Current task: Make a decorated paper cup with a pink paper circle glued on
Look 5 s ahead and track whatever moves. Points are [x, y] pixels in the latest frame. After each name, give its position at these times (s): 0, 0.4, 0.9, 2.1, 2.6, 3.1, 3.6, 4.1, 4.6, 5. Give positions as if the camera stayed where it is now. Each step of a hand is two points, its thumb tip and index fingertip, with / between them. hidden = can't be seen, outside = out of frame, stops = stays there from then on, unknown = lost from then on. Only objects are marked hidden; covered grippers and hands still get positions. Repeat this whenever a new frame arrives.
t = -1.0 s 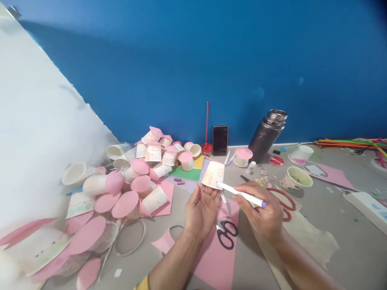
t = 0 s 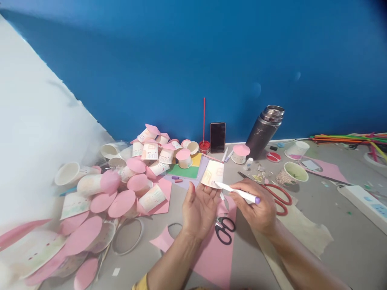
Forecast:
white decorated paper cup: [212, 174] [213, 175] [213, 176] [233, 184] [217, 174] stops
white marker with purple end: [238, 192] [240, 191] [242, 190] [252, 168] [253, 186] [239, 194] [239, 195] [243, 194] [246, 192] [246, 196]
left hand: [193, 179]/[209, 172] [193, 180]/[210, 173] [191, 179]/[209, 175] [204, 184]/[230, 187] [193, 181]/[210, 172] [197, 184]/[212, 172] [194, 182]/[211, 173] [192, 182]/[209, 174] stops
right hand: [233, 191]/[230, 190] [234, 190]/[232, 190] [237, 190]/[235, 189] [244, 170]/[243, 165] [247, 188]/[242, 183] [234, 195]/[230, 190] [234, 194]/[230, 190] [237, 192]/[233, 190] [240, 189]/[237, 191] [242, 191]/[237, 193]

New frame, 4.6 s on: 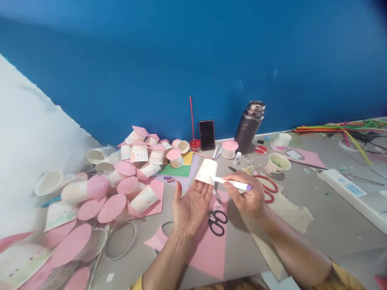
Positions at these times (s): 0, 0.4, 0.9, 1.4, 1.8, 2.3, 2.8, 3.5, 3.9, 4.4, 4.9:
white decorated paper cup: [207, 172] [207, 172] [209, 173] [212, 176] [220, 181] [208, 175] stops
white marker with purple end: [232, 183] [234, 187] [238, 184] [244, 162] [243, 166] [253, 180] [227, 195] [231, 195] [235, 192] [239, 194] [244, 193]
left hand: [181, 179]/[199, 171] [181, 179]/[199, 172] [184, 179]/[201, 172] [185, 179]/[203, 173] [192, 180]/[214, 176] [184, 179]/[201, 170] [184, 181]/[200, 171] [183, 180]/[200, 171] stops
right hand: [226, 182]/[223, 183] [228, 183]/[223, 186] [230, 181]/[225, 184] [237, 167]/[234, 158] [229, 166]/[228, 161] [234, 177]/[231, 170] [219, 192]/[216, 189] [221, 190]/[218, 191] [223, 189]/[220, 191] [225, 188]/[222, 191] [230, 184]/[226, 188]

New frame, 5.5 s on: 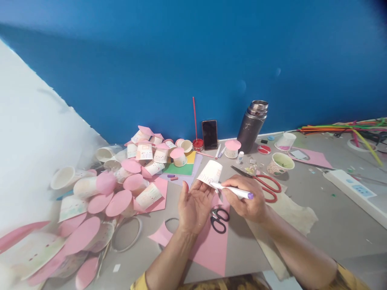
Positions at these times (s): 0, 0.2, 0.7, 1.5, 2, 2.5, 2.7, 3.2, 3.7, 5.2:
white decorated paper cup: [210, 173] [211, 175] [193, 173] [177, 183] [178, 184] [184, 181] [183, 181] [181, 183] [179, 186] [185, 187]
white marker with purple end: [233, 190] [238, 188] [227, 167] [217, 178] stops
white marker with pink tip: [216, 191] [216, 191] [216, 191] [200, 181] [205, 179] [221, 174] [209, 177] [209, 187] [208, 195] [208, 195]
long red paintbrush: [195, 120] [195, 120] [195, 120] [195, 120] [195, 120] [195, 120] [195, 120] [195, 120] [194, 121] [268, 205]
left hand: [186, 177]/[205, 170] [185, 177]/[205, 170] [168, 180]/[184, 172] [153, 192]/[169, 181] [155, 192]/[172, 182] [162, 187]/[178, 178] [161, 188]/[176, 178] [160, 191]/[173, 180] [160, 193]/[171, 182] [202, 221]/[196, 193]
right hand: [227, 187]/[222, 189] [231, 184]/[228, 187] [237, 181]/[225, 169] [211, 184]/[212, 180] [217, 178]/[210, 172] [223, 177]/[217, 172] [217, 191]/[207, 183] unknown

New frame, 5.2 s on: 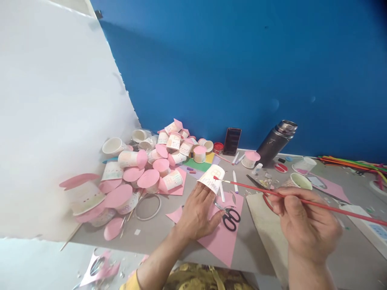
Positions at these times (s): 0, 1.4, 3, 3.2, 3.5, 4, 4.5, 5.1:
white decorated paper cup: [212, 178] [213, 183] [213, 185] [214, 186] [215, 188] [217, 190] stops
long red paintbrush: [301, 201] [305, 202] [308, 204] stops
left hand: [222, 210]/[222, 185] [219, 216]/[220, 195] [223, 221]/[225, 189] [223, 222]/[225, 190] [223, 222]/[225, 189] [221, 216]/[225, 192] [215, 208]/[225, 190] [208, 200]/[221, 189]

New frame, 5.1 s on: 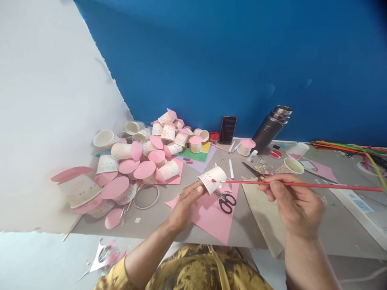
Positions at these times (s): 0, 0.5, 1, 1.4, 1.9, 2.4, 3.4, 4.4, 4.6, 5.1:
white decorated paper cup: [213, 179] [212, 179] [212, 180] [212, 181] [211, 180] [210, 180] [207, 179] [205, 181] [204, 182] [206, 186]
long red paintbrush: [299, 184] [297, 185] [297, 187] [299, 187] [296, 187] [293, 186] [292, 183] [283, 183] [288, 183] [291, 193]
left hand: [203, 186]/[215, 176] [198, 180]/[212, 176] [195, 178]/[212, 174] [194, 179]/[210, 175] [191, 179]/[206, 175] [188, 179]/[204, 177] [186, 180]/[201, 176] [185, 181]/[199, 175] [184, 182]/[199, 176] [187, 190]/[202, 184]
right hand: [273, 183]/[268, 183] [273, 183]/[268, 184] [272, 185]/[267, 185] [272, 185]/[268, 185] [271, 185]/[266, 185] [270, 185]/[265, 185] [267, 181]/[262, 181] [261, 180]/[257, 182] [268, 180]/[263, 182] [268, 190]/[263, 192]

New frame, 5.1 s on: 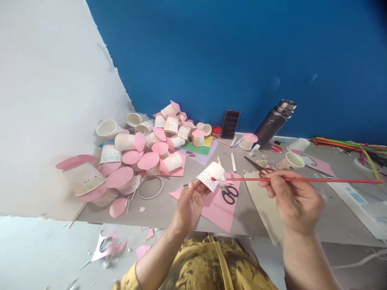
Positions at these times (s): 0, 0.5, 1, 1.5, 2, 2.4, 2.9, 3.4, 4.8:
white decorated paper cup: [211, 176] [213, 182] [210, 182] [214, 184] stops
long red paintbrush: [297, 180] [307, 186] [297, 187] [284, 175] [280, 174] [285, 175] [283, 174] [285, 174] [289, 173]
left hand: [193, 179]/[206, 174] [198, 190]/[212, 181] [196, 192]/[211, 179] [197, 189]/[215, 184] [197, 185]/[214, 185] [198, 188]/[216, 183] [205, 197]/[219, 181] [207, 199]/[220, 182] [226, 218]/[230, 190]
right hand: [274, 177]/[269, 180] [287, 182]/[282, 185] [279, 182]/[275, 185] [282, 169]/[275, 177] [274, 170]/[269, 177] [281, 169]/[274, 176] [279, 169]/[273, 176] [278, 170]/[272, 176] [283, 168]/[277, 175]

